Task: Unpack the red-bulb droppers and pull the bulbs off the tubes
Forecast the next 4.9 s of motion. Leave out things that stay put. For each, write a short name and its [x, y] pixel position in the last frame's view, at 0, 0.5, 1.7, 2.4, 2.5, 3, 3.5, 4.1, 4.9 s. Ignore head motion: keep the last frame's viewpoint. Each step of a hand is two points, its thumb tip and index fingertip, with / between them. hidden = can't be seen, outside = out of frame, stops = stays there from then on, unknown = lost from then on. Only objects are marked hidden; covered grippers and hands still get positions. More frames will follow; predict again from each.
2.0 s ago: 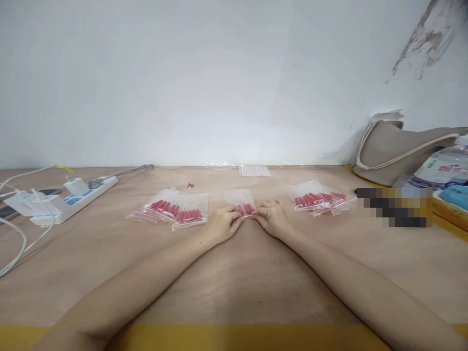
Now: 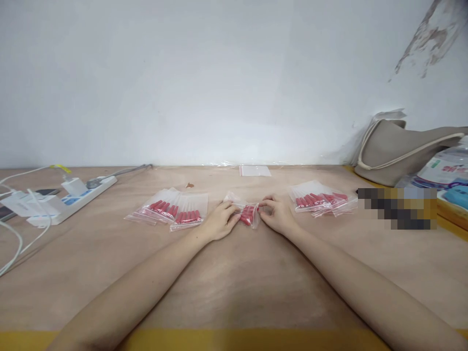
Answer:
clear zip bag of droppers: [242, 210] [239, 218] [233, 217] [224, 214] [224, 214] [224, 214] [222, 215] [222, 214] [225, 211]
pair of red-bulb droppers: hidden [244, 212] [278, 185] [265, 204] [263, 204] [261, 203] stops
bunch of red-bulb droppers: hidden hidden [226, 219] [226, 219] [226, 219] [226, 219] [226, 215] [229, 211] [232, 206]
left hand: [240, 216]/[244, 213] [234, 226]/[238, 208] [227, 227]/[231, 214] [220, 223]/[223, 210] [220, 223]/[223, 211] [220, 223]/[223, 210] [220, 219]/[223, 209] [220, 220]/[223, 207] [219, 221]/[218, 202]
right hand: [262, 211]/[257, 208] [249, 214]/[249, 211] [287, 186]/[288, 185] [262, 214]/[265, 208] [263, 213]/[265, 207] [244, 212]/[241, 212] [234, 226]/[235, 218] [233, 220]/[234, 216] [235, 208]/[234, 208]

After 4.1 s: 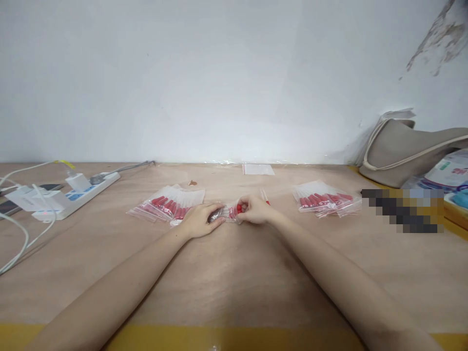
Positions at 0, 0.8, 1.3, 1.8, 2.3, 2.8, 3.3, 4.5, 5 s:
clear zip bag of droppers: [226, 213] [229, 210] [228, 211] [231, 207] [230, 209] [232, 211] [227, 209] [225, 223] [226, 224]
bunch of red-bulb droppers: [235, 210] [237, 205] [266, 192] [273, 196] [272, 200] stops
left hand: [224, 218]/[227, 205] [223, 219]/[222, 200] [224, 219]/[224, 199] [226, 215]/[232, 204] [242, 233]/[247, 214] [237, 237]/[238, 210] [238, 227]/[236, 210] [221, 206]/[216, 202] [222, 200]/[217, 201]
right hand: [237, 219]/[238, 214] [239, 207]/[238, 206] [269, 190]/[269, 188] [280, 201]/[271, 196] [268, 207]/[267, 203] [245, 198]/[248, 205] [267, 198]/[268, 197] [231, 229]/[231, 222] [231, 229]/[231, 222]

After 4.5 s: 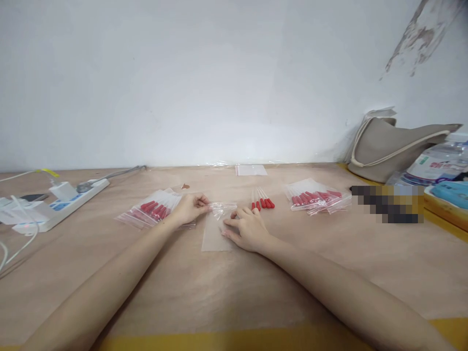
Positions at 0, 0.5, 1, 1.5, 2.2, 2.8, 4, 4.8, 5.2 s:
clear zip bag of droppers: [218, 226] [219, 227] [219, 229] [213, 208] [193, 202] stops
clear zip bag of droppers: [184, 220] [184, 220] [182, 212] [185, 217] [167, 209] [166, 207] [224, 217] [225, 214] [221, 212]
left hand: [213, 209]/[209, 205] [215, 203]/[210, 205] [205, 193]/[203, 197] [214, 214]/[215, 203] [181, 197]/[178, 188] [168, 194]/[156, 199] [223, 211]/[222, 208] [236, 228]/[237, 227] [235, 225]/[238, 229]
right hand: [224, 232]/[225, 224] [223, 232]/[224, 225] [225, 233]/[223, 225] [251, 209]/[251, 196] [251, 205]/[248, 195] [255, 205]/[254, 198] [256, 203]/[261, 188] [243, 221]/[241, 222] [245, 220]/[245, 224]

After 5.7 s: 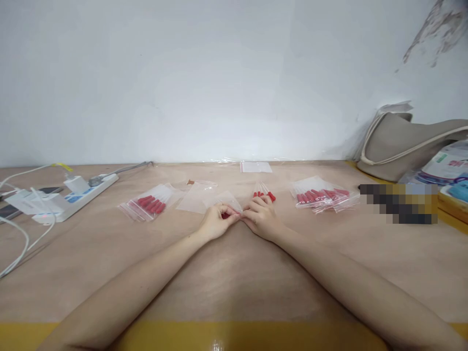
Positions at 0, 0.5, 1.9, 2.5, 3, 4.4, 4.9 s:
clear zip bag of droppers: [226, 205] [228, 208] [238, 226] [241, 224] [235, 222] [230, 218] [229, 218]
bunch of red-bulb droppers: hidden hidden [241, 221] [244, 218] [244, 217] [277, 194] [279, 193]
left hand: [239, 216]/[237, 219] [230, 207]/[230, 212] [237, 234]/[243, 215] [236, 233]/[240, 215] [232, 229]/[235, 213] [226, 228]/[229, 213] [226, 228]/[229, 213]
right hand: [243, 215]/[242, 218] [243, 218]/[240, 221] [248, 226]/[246, 219] [248, 225]/[247, 218] [248, 213]/[250, 210] [284, 199]/[272, 191] [278, 198]/[274, 190]

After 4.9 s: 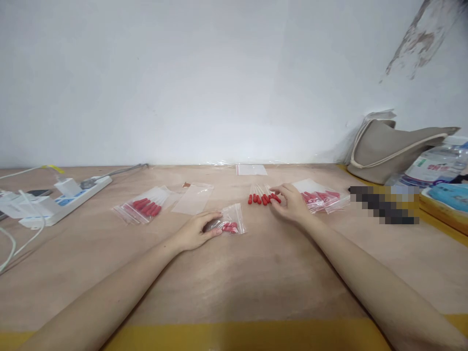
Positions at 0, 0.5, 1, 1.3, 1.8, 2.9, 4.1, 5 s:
bunch of red-bulb droppers: [227, 227] [227, 227] [227, 230] [228, 226] [230, 225] [234, 222] [270, 182] [275, 195]
right hand: [273, 200]/[268, 192] [237, 224]/[231, 220] [235, 238]/[229, 233] [239, 229]/[232, 225] [237, 224]/[239, 223] [241, 225]/[233, 224] [275, 186]/[270, 182] [236, 232]/[228, 222]

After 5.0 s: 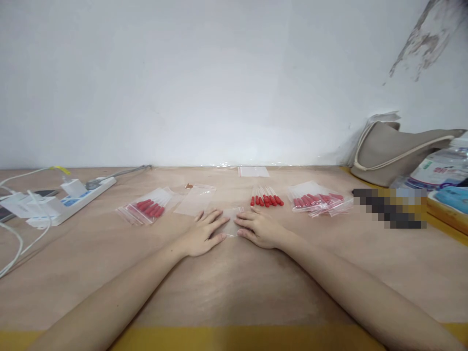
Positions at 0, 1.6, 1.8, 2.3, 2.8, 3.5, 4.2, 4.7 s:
clear zip bag of droppers: [230, 222] [193, 199] stops
clear zip bag of droppers: [151, 207] [151, 204] [148, 203] [196, 194] [232, 219] [220, 245] stops
left hand: [225, 236]/[229, 219] [160, 194]/[148, 197] [150, 194]/[144, 198] [189, 192]/[188, 180] [225, 219]/[223, 208] [220, 239]/[231, 224] [234, 226]/[241, 227] [228, 220]/[235, 223]
right hand: [238, 234]/[231, 224] [246, 224]/[241, 216] [246, 225]/[241, 216] [246, 225]/[240, 218] [248, 223]/[243, 228] [243, 230]/[249, 234] [233, 235]/[240, 235] [242, 225]/[238, 221]

